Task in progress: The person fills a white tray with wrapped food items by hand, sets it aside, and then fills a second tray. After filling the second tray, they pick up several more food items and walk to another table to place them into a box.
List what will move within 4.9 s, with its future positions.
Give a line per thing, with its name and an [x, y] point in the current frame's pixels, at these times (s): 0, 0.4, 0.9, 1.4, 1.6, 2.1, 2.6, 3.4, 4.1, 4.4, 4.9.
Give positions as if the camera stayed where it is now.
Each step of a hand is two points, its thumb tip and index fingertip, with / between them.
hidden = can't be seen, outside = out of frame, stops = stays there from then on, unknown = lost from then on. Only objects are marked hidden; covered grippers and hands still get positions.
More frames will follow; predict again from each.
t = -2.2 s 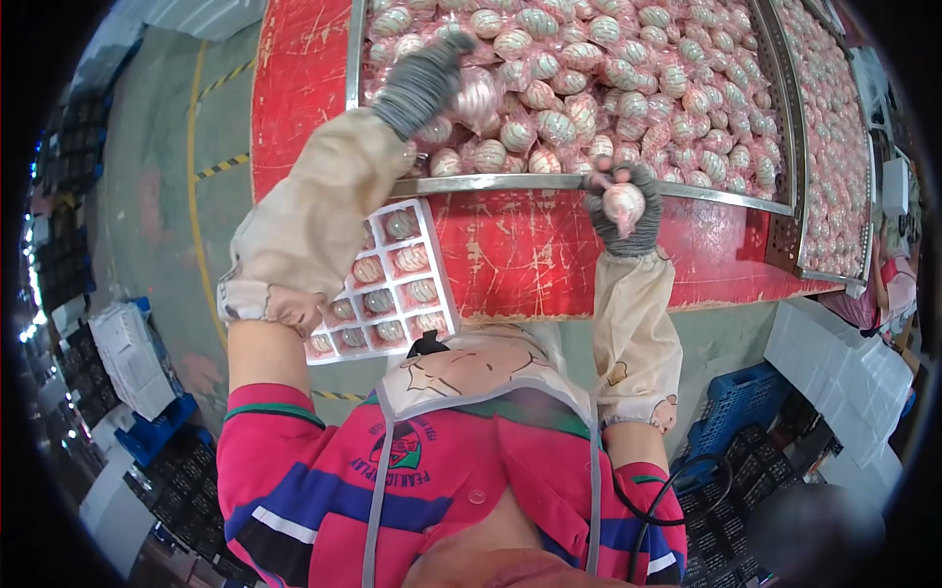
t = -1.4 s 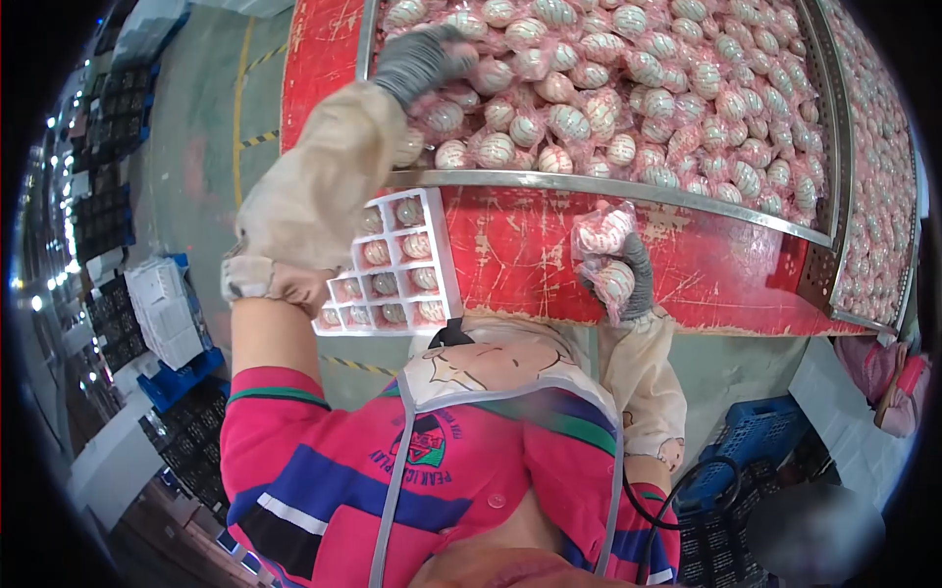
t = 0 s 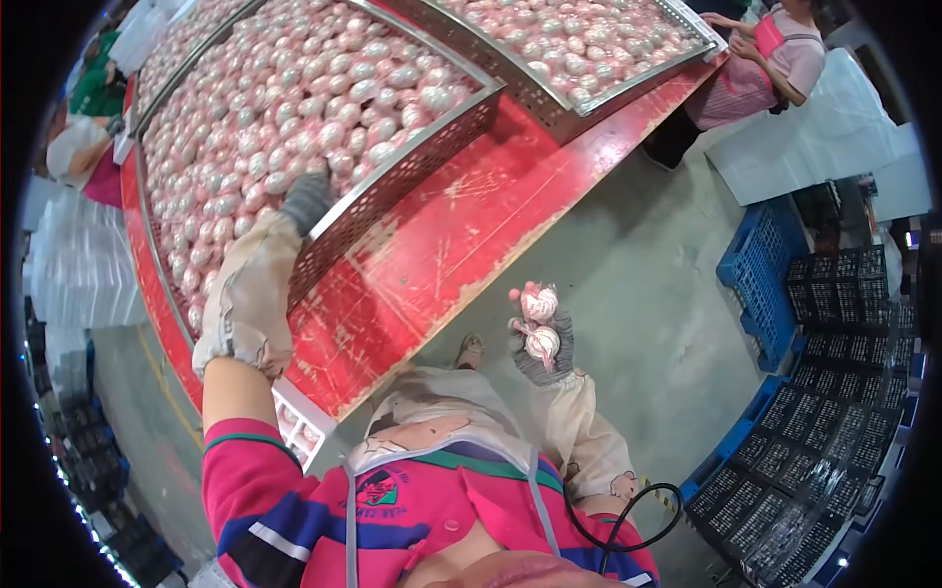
bunch of wrapped eggs: [540, 323] [517, 257] [457, 237] [460, 247] [482, 264] [588, 366] [574, 349] hidden hidden hidden hidden
left hand: [332, 186]/[331, 181] [363, 195]/[363, 186] [351, 136]/[335, 111] [243, 163]/[222, 144] [275, 173]/[257, 149] [390, 165]/[376, 149] [378, 170]/[359, 146] [399, 172]/[387, 132] [383, 180]/[371, 138] [383, 172]/[370, 137] [395, 160]/[373, 143]
right hand: [562, 303]/[541, 285] [537, 231]/[494, 221] [488, 211]/[442, 212] [495, 226]/[452, 223] [515, 244]/[476, 238] [609, 365]/[596, 351] [589, 351]/[581, 342] [590, 162]/[586, 164] [591, 356]/[591, 359] [584, 343]/[584, 340] [668, 267]/[665, 270]

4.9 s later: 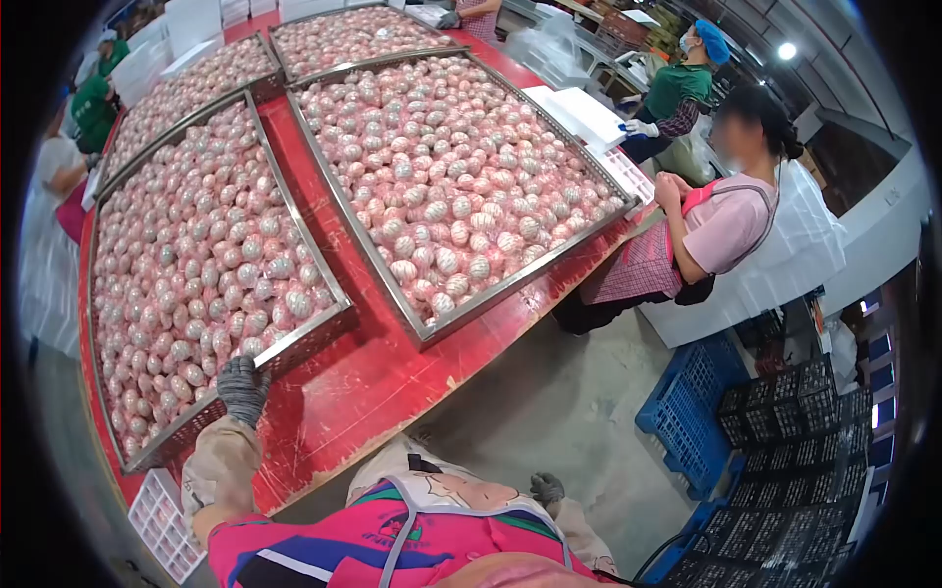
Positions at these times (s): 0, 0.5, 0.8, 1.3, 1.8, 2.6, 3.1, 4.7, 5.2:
white foam compartment tray: [567, 112] [567, 112] [567, 112] [567, 112] [567, 112] [567, 112] [570, 128] [459, 402] [330, 462]
left hand: [265, 376]/[249, 360] [283, 360]/[273, 344] [324, 358]/[303, 341] [444, 477]/[428, 452] [468, 471]/[465, 457] [625, 207]/[625, 193] [611, 161]/[605, 147] [471, 502]/[444, 466] [236, 467]/[241, 460]
right hand: [531, 478]/[532, 477] [581, 474]/[579, 469] [592, 466]/[588, 469] [590, 459]/[588, 457] [549, 473]/[550, 467] [593, 483]/[590, 485] [640, 405]/[639, 411] [640, 318]/[637, 312] [801, 397]/[795, 397]

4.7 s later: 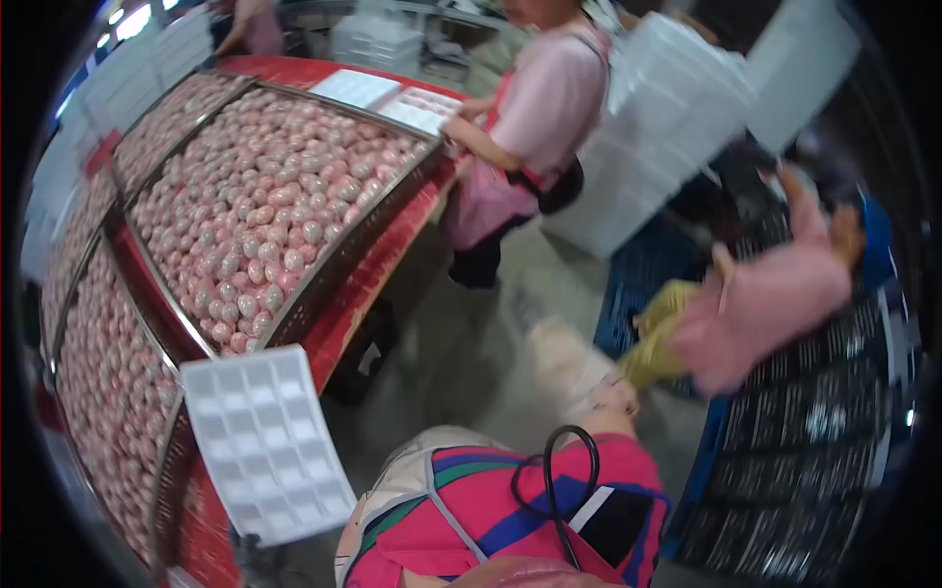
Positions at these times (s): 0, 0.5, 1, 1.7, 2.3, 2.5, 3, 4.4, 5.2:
white foam compartment tray: [268, 444] [260, 524] [219, 532] [201, 532] [196, 539] stops
wrapped egg: hidden hidden hidden hidden [151, 535] [168, 535] [175, 529] hidden [176, 536]
wrapped egg: hidden hidden hidden hidden hidden hidden hidden [168, 509] [192, 520]
left hand: [261, 540]/[237, 510] [203, 545]/[204, 538] [173, 544]/[168, 537] [113, 453]/[104, 449] [157, 542]/[154, 524] [179, 544]/[172, 530] [184, 536]/[176, 527] [181, 513]/[182, 511] [140, 518]/[133, 508]
right hand: [448, 275]/[450, 268] [723, 304]/[716, 302] [182, 460]/[174, 453] [216, 545]/[201, 534] [159, 536]/[152, 521] [178, 537]/[179, 530] [182, 525]/[185, 518] [160, 513]/[162, 502] [188, 522]/[189, 517]

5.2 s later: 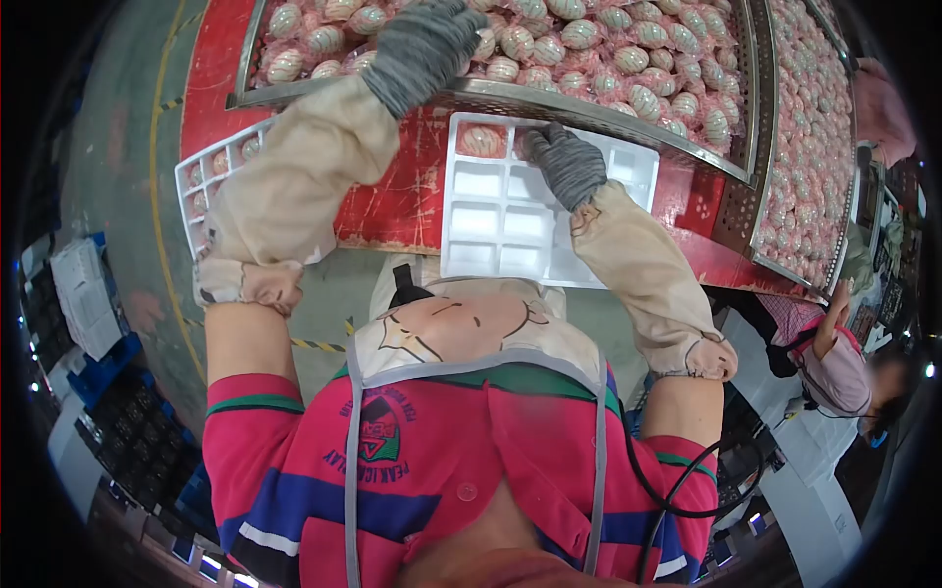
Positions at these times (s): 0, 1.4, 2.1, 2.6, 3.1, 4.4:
left hand: [470, 39]/[484, 17] [505, 183]/[510, 151] [507, 183]/[513, 149] [520, 150]/[516, 133] [453, 40]/[461, 13] [495, 184]/[512, 154]
right hand: [540, 153]/[534, 142] [561, 147]/[581, 144] [574, 149]/[576, 148] [552, 151]/[547, 132] [527, 141]/[526, 132] [667, 103]/[677, 85]

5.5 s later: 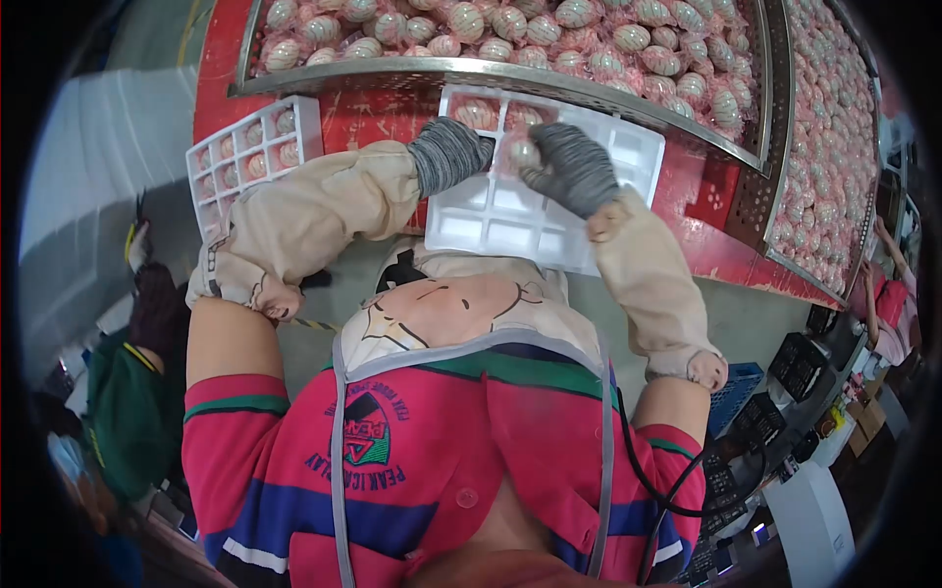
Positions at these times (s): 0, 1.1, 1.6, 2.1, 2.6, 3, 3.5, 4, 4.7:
white foam compartment tray: [542, 182] [542, 182] [542, 182] [542, 182] [542, 182] [542, 182] [604, 198] [635, 204] [635, 204]
wrapped egg: hidden [493, 174] [527, 190] [666, 268] [635, 334] hidden hidden hidden hidden
wrapped egg: [521, 153] [532, 174] [555, 186] [591, 184] [624, 184] stops
wrapped egg: hidden hidden hidden hidden hidden hidden hidden [764, 112] [670, 159]
left hand: [473, 154]/[472, 147] [464, 184]/[462, 176] [509, 195]/[501, 188] [636, 296]/[643, 289] [633, 401]/[648, 397] [651, 307]/[667, 285] [527, 219]/[506, 184] [679, 63]/[677, 46] [681, 88]/[668, 45]
right hand: [531, 162]/[534, 138] [543, 186]/[532, 172] [559, 200]/[548, 186] [657, 348]/[666, 278] [646, 339]/[644, 333] [711, 288]/[708, 283] [761, 208]/[771, 192] [755, 111]/[765, 99] [684, 173]/[674, 158]

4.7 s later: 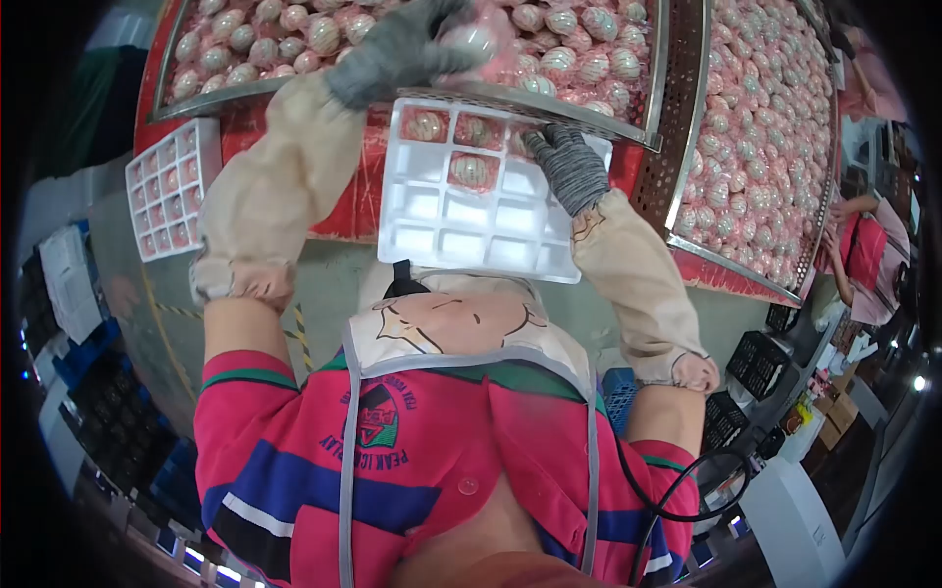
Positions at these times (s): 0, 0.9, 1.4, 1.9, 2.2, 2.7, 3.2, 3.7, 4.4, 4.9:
wrapped egg: [471, 43] [430, 169] [430, 168] [429, 169] [429, 170] [424, 168] stops
wrapped egg: hidden hidden hidden [577, 54] [620, 97] [639, 106] [525, 183] [512, 183] [531, 194] hidden
wrapped egg: hidden hidden hidden hidden hidden hidden [439, 93] [402, 143] [585, 179] [583, 162]
left hand: [471, 55]/[466, 15] [416, 175]/[435, 154] [422, 164]/[432, 155] [421, 170]/[425, 161] [421, 173]/[422, 166] [599, 123]/[613, 77] [464, 101]/[457, 77] [425, 150]/[412, 123] [577, 187]/[583, 150] [570, 167]/[584, 147]
right hand: [543, 155]/[531, 139] [537, 152]/[525, 137] [575, 71]/[560, 48] [593, 65]/[591, 46] [625, 120]/[636, 116] [649, 137]/[648, 133] [539, 208]/[546, 205] [528, 196]/[514, 179] [607, 202]/[609, 181] [593, 171]/[596, 148]

